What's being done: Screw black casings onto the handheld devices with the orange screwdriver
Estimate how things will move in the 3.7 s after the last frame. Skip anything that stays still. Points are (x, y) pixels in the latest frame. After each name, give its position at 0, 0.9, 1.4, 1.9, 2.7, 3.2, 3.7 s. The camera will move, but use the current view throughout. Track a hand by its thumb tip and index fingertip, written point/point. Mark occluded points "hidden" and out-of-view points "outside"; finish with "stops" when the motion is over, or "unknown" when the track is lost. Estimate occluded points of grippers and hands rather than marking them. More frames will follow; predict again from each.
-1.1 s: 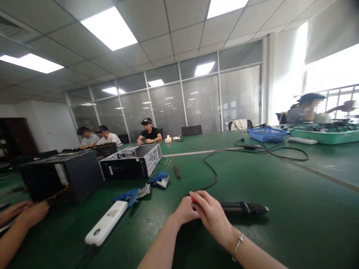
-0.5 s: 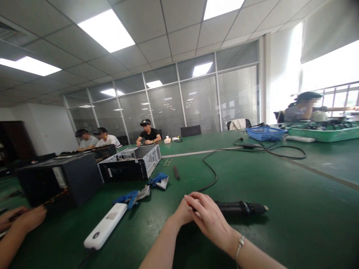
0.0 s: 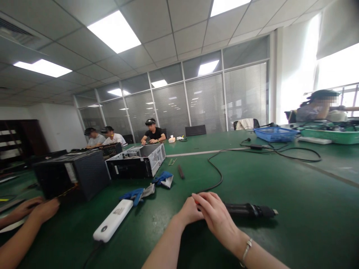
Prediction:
orange-handled screwdriver: (199, 206) (198, 205) (198, 204) (196, 204) (206, 206) (206, 235) (212, 259)
black plastic casing: (234, 208) (234, 208) (235, 208) (234, 207) (231, 207) (229, 207) (226, 208)
right hand: (205, 207)/(192, 196) (203, 208)/(192, 196) (204, 207)/(192, 196) (205, 209)/(191, 196) (209, 213)/(204, 201) (205, 237)/(190, 220) outside/(194, 249)

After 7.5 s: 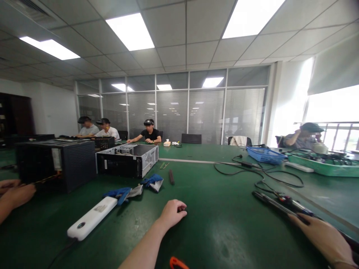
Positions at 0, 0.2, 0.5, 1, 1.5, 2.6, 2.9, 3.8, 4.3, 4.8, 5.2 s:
black corded handheld device: (311, 216) (311, 216) (311, 216) (311, 216) (311, 216) (311, 216) (311, 216) (311, 216) (288, 212) (269, 210) (257, 208)
black plastic casing: hidden (277, 207) (277, 207) (267, 206) (232, 204) (211, 230) (209, 234) (207, 241) stops

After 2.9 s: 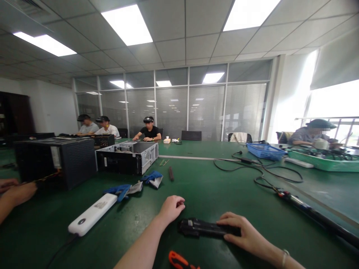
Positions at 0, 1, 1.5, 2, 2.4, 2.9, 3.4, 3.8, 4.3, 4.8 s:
black corded handheld device: (313, 214) (313, 214) (288, 209) (268, 206) (256, 203) (219, 208) (210, 214) (211, 213) (208, 212) (208, 212)
black plastic casing: (208, 229) (206, 236) stops
left hand: (184, 206)/(186, 203) (184, 208)/(186, 203) (184, 208)/(186, 203) (184, 208)/(186, 204) (184, 208)/(186, 204) (189, 208)/(191, 194) (191, 223)/(189, 206) (187, 221)/(186, 203) stops
right hand: (225, 237)/(217, 227) (253, 205)/(252, 195) unknown

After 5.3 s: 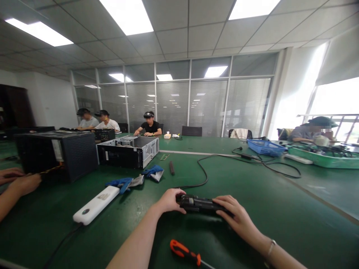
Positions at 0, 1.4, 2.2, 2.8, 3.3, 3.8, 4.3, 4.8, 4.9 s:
orange-handled screwdriver: (192, 256) (192, 256) (192, 256) (192, 256) (192, 256) (192, 256) (198, 185) (200, 192) (197, 191)
black plastic casing: (205, 204) (200, 201) (202, 201) (201, 201) (202, 202) (203, 202) (196, 200) (200, 199) (200, 200)
left hand: (185, 213)/(187, 198) (186, 214)/(188, 193) (188, 208)/(189, 199) (188, 209)/(189, 197) (188, 204)/(190, 194) stops
right hand: (219, 212)/(212, 202) (212, 207)/(207, 200) (213, 207)/(208, 199) (214, 208)/(208, 197) (215, 206)/(209, 198) (197, 226)/(194, 215) (198, 194)/(202, 170) (200, 197)/(202, 180) (199, 197)/(199, 180)

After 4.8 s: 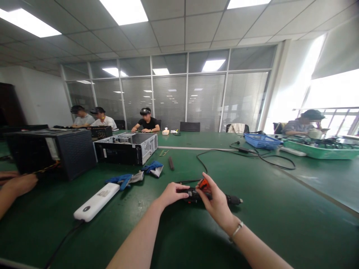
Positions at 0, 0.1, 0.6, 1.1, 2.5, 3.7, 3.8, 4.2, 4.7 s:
orange-handled screwdriver: (203, 185) (200, 185) (199, 184) (196, 189) (204, 186) (200, 191) (200, 189) (200, 191) (202, 192)
black corded handheld device: (209, 198) (209, 198) (209, 198) (211, 198) (211, 202) (214, 207) stops
black plastic casing: (200, 193) (200, 193) (201, 192) (200, 194) (200, 198) (206, 203) stops
left hand: (189, 197)/(191, 188) (189, 197)/(191, 188) (189, 197)/(191, 188) (189, 197)/(192, 189) (194, 213)/(194, 192) (197, 212)/(193, 198) stops
right hand: (201, 190)/(203, 174) (199, 191)/(199, 175) (200, 189)/(196, 174) (199, 195)/(193, 180) (203, 191)/(203, 176) (200, 197)/(198, 181) stops

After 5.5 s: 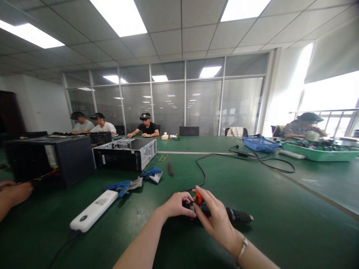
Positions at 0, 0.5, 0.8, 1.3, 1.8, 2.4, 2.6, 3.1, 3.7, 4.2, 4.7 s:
orange-handled screwdriver: (199, 199) (209, 194) (210, 191) (203, 188) (198, 181) (195, 183) (196, 183) stops
black plastic casing: (206, 209) (205, 209) (205, 208) (204, 210) (201, 207) stops
left hand: (196, 219)/(193, 205) (196, 220)/(193, 205) (196, 220)/(193, 206) (197, 206)/(198, 203) (195, 201)/(196, 203) stops
right hand: (199, 205)/(196, 187) (208, 200)/(212, 184) (209, 197)/(212, 183) (203, 194)/(204, 176) (197, 184)/(196, 168) (197, 189)/(196, 171) stops

